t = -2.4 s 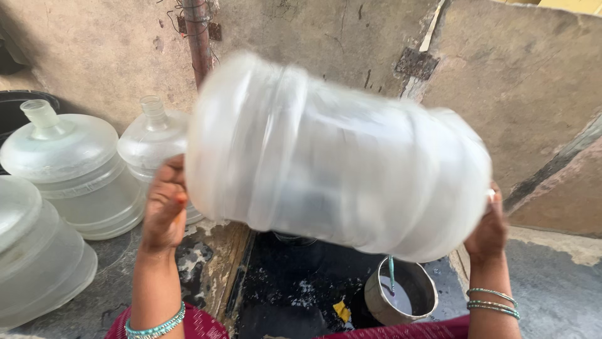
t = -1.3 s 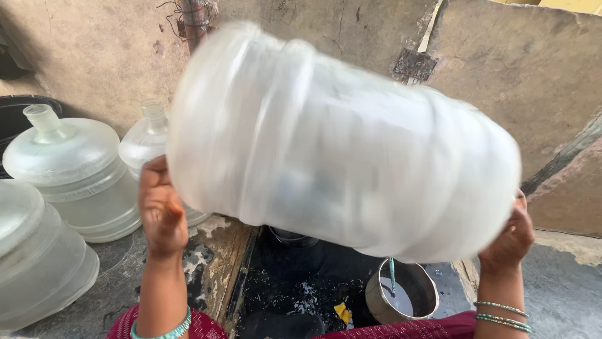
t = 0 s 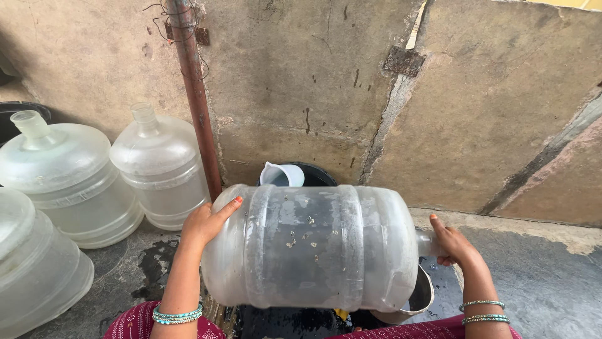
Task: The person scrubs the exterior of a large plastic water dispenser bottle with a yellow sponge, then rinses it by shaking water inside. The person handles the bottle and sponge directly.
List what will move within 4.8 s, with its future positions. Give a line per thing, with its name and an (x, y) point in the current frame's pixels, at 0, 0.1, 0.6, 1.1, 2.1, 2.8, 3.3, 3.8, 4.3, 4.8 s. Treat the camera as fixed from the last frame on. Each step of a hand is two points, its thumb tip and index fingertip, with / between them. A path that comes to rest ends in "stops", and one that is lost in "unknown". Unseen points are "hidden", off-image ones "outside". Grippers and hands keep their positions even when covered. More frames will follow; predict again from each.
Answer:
large translucent plastic water bottle: (312, 247) (312, 251) (309, 251) (321, 189) (314, 194) (311, 232) (331, 157) (297, 211) (316, 161) (315, 205)
left hand: (239, 202)/(220, 215) (239, 203)/(215, 216) (238, 205)/(218, 220) (213, 206)/(199, 175) (204, 207)/(196, 184) (235, 203)/(221, 200) (198, 226)/(179, 168) (213, 203)/(193, 188) (172, 219)/(165, 175) (232, 210)/(215, 183)
right hand: (432, 215)/(438, 238) (429, 217)/(435, 243) (424, 219)/(429, 246) (465, 197)/(451, 204) (475, 201)/(453, 200) (430, 214)/(425, 244) (499, 200)/(473, 191) (427, 204)/(414, 226) (480, 197)/(459, 190) (447, 205)/(431, 224)

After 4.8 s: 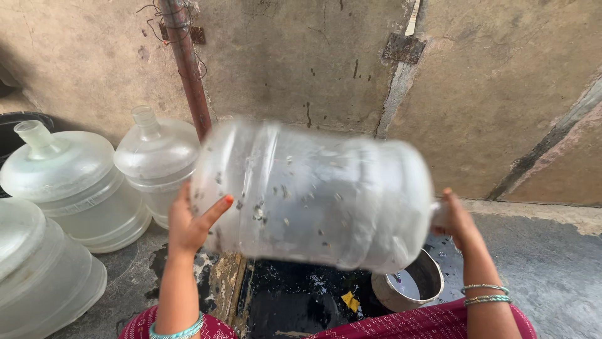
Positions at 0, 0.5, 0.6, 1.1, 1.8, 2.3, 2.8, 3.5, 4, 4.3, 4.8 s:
large translucent plastic water bottle: (313, 196) (320, 164) (332, 150) (310, 203) (315, 202) (313, 260) (374, 75) (304, 206) (336, 166) (301, 235) (333, 144)
left hand: (229, 205)/(211, 178) (191, 216)/(189, 176) (186, 238)/(171, 170) (221, 200)/(213, 185) (189, 188)/(189, 174) (250, 201)/(244, 206) (188, 194)/(160, 138) (227, 196)/(214, 168) (246, 228)/(203, 156) (236, 194)/(217, 196) (226, 244)/(163, 161)
right hand: (447, 190)/(431, 209) (469, 190)/(461, 183) (488, 188)/(468, 181) (440, 194)/(428, 215) (453, 182)/(446, 178) (288, 168)/(296, 162) (457, 110)/(440, 108) (421, 210)/(409, 224) (471, 181)/(441, 174) (414, 210)/(410, 239) (486, 169)/(451, 165)

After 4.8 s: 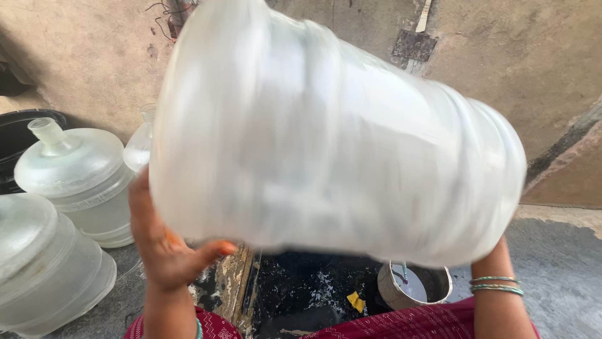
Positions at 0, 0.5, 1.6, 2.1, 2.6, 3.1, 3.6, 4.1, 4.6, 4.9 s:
large translucent plastic water bottle: (339, 146) (315, 209) (316, 225) (335, 136) (319, 185) (322, 170) (335, 183) (318, 209) (337, 181) (314, 241)
left hand: (228, 248)/(167, 163) (238, 199)/(213, 185) (244, 194)/(215, 189) (203, 206)/(178, 152) (232, 200)/(213, 173) (196, 197)/(200, 162) (224, 209)/(216, 163) (224, 203)/(220, 191) (230, 205)/(218, 157) (237, 198)/(226, 213)
right hand: (499, 172)/(462, 168) (438, 196)/(421, 219) (435, 205)/(427, 230) (490, 177)/(468, 179) (453, 187)/(431, 197) (479, 182)/(465, 186) (482, 188)/(454, 187) (458, 184)/(447, 194) (497, 183)/(473, 182) (429, 204)/(429, 235)

